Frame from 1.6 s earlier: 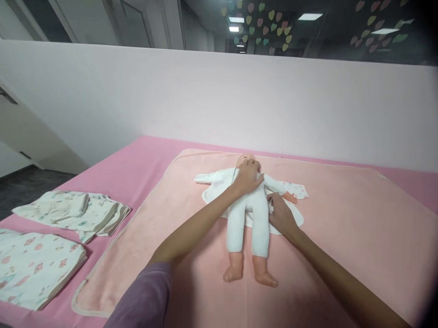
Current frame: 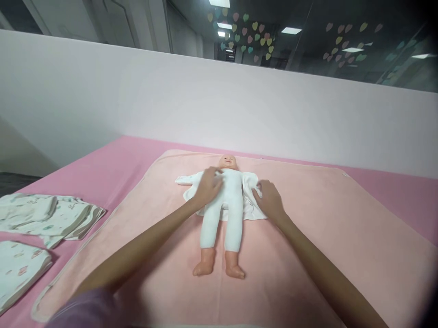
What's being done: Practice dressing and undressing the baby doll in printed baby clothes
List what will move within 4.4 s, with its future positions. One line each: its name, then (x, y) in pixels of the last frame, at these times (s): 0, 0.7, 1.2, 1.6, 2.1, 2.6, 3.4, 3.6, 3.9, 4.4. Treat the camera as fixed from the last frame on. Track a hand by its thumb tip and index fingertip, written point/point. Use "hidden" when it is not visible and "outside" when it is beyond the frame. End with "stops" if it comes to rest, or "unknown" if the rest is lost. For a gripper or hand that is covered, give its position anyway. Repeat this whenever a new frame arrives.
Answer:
left hand: (219, 178)/(221, 173) (204, 215)/(204, 206) (201, 217)/(199, 211) (208, 180)/(208, 176) (226, 177)/(227, 170) unknown
right hand: (253, 191)/(256, 191) (238, 221)/(235, 212) (249, 223)/(253, 227) (246, 187)/(243, 179) (235, 169)/(234, 169) (248, 177)/(249, 174) (234, 174)/(229, 172) (236, 179)/(232, 172) (249, 225)/(247, 216) (246, 227)/(247, 225)

